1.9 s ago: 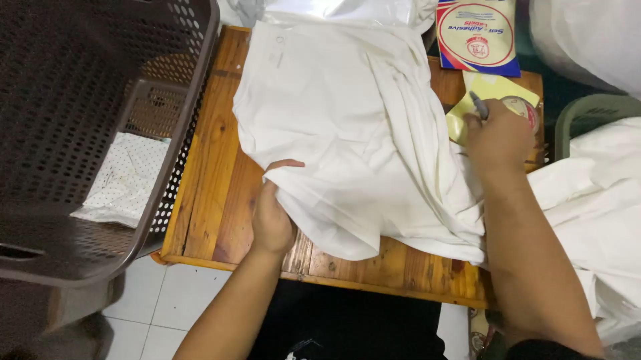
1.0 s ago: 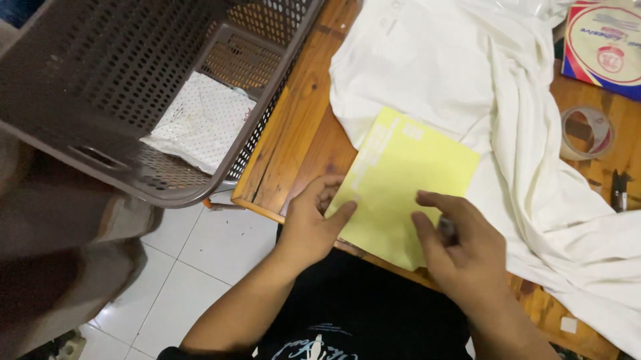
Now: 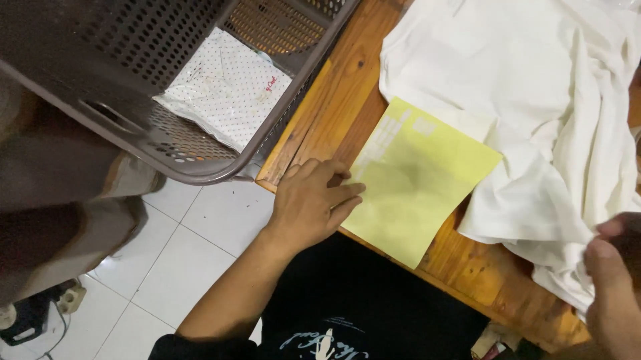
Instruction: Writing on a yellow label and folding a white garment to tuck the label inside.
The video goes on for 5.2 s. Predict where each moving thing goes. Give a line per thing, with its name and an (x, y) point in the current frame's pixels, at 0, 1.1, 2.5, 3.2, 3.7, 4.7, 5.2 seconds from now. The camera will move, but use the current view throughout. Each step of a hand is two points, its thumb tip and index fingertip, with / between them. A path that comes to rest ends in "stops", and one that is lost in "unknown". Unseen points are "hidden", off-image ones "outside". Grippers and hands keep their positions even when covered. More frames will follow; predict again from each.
black ballpoint pen: hidden (377, 181) (414, 184) (406, 187) (405, 187) (410, 187) (411, 185)
left hand: (358, 197)/(364, 190) (363, 184)/(360, 125) (355, 214)/(368, 191) (356, 211)/(358, 201) stops

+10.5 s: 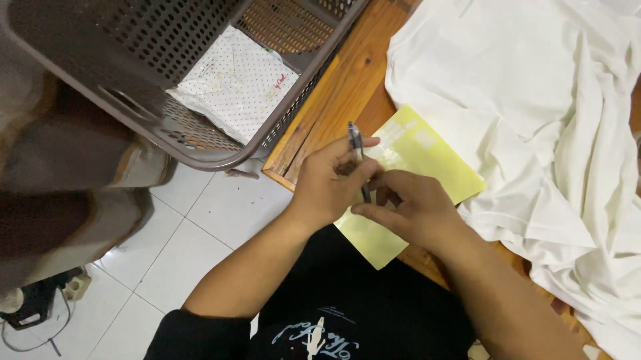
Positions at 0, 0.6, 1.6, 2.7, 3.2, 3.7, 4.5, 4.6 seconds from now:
yellow label sheet: (406, 180) (387, 179) (418, 162) (414, 171) (400, 171) (391, 173) stops
black ballpoint pen: (360, 163) (335, 136) (368, 172) stops
white garment: (546, 135) (546, 135) (546, 135) (546, 135) (546, 135) (539, 158) (540, 147) (540, 149)
small white sticker label: hidden (350, 169) hidden (387, 178) (579, 210) (544, 263) (547, 258) (548, 253)
left hand: (373, 163)/(374, 144) (337, 146)/(331, 125) (380, 178)/(377, 156) (366, 185)/(364, 171) (355, 176)/(355, 155) (525, 228)/(540, 224) (585, 194)/(565, 203) (581, 195)/(567, 202)
right hand: (365, 202)/(377, 189) (446, 144)/(444, 133) (380, 182)/(392, 166) (393, 176)/(393, 174) (583, 214)/(584, 212) (548, 269)/(551, 268) (552, 264)/(576, 262) (554, 259)/(576, 258)

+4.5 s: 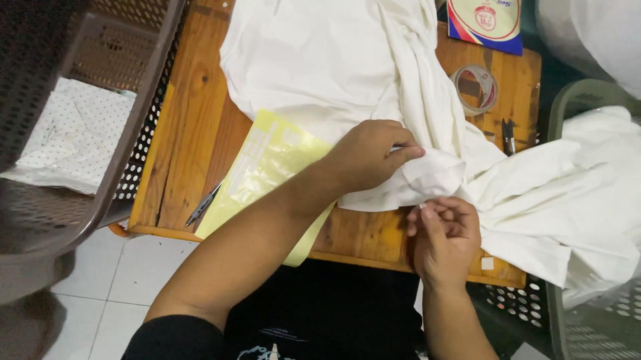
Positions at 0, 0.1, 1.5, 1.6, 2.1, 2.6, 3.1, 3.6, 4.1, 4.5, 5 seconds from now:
white garment: (396, 110) (392, 111) (419, 119) (419, 119) (421, 122) (422, 122) (420, 121) (418, 121) (416, 121) stops
small white sticker label: (423, 206) (422, 201) (401, 188) (401, 188) (402, 190) (401, 188) (398, 188) (403, 191) (407, 193) (402, 184) (404, 188)
left hand: (418, 144)/(412, 155) (416, 146)/(413, 155) (403, 177)/(411, 177) (402, 181)/(413, 177) (406, 181)/(416, 176) (405, 179)/(418, 172) (405, 178)/(418, 173) (402, 172)/(417, 168) stops
right hand: (427, 210)/(443, 200) (427, 205)/(441, 197) (408, 191)/(421, 188) (408, 192)/(421, 189) (407, 191)/(419, 188) (403, 190)/(415, 189) (405, 191)/(416, 187) (418, 201)/(417, 193) (413, 192)/(414, 185) (406, 187)/(425, 181) (410, 191)/(426, 189)

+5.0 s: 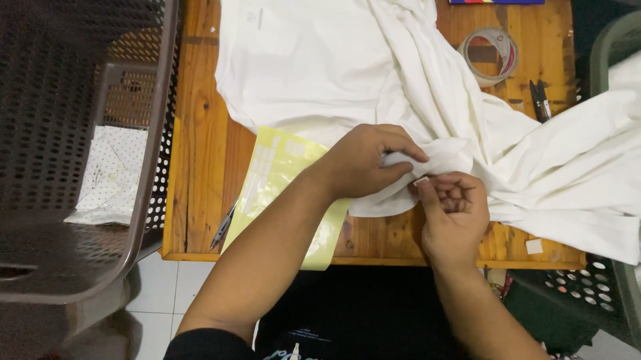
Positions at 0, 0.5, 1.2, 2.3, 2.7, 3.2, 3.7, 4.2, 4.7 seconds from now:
left hand: (409, 167)/(427, 160) (403, 191)/(414, 170) (403, 188)/(406, 184) (403, 195)/(412, 175) (407, 184)/(417, 174) (409, 180)/(422, 174) stops
right hand: (428, 181)/(446, 177) (426, 181)/(444, 173) (423, 179)/(438, 176) (420, 191)/(436, 179) (427, 192)/(443, 182) (424, 191)/(443, 184) (423, 187)/(440, 183) (421, 186)/(439, 183) (416, 188)/(426, 189)

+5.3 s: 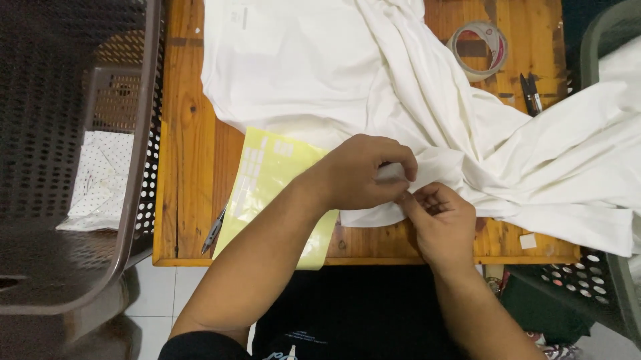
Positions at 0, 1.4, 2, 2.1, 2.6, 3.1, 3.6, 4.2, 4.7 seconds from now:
left hand: (404, 186)/(412, 180) (409, 190)/(406, 189) (411, 184)/(409, 184) (411, 184)/(409, 184) (414, 177)/(406, 179) (412, 177)/(404, 179) (418, 178)/(406, 181) (410, 183)/(407, 185) (413, 182)/(406, 184)
right hand: (402, 192)/(411, 197) (406, 193)/(412, 192) (407, 190)/(413, 184) (407, 190)/(413, 184) (410, 189)/(412, 187) (404, 185)/(415, 180) (407, 188)/(417, 186) (413, 190)/(414, 190) (415, 188)/(415, 187)

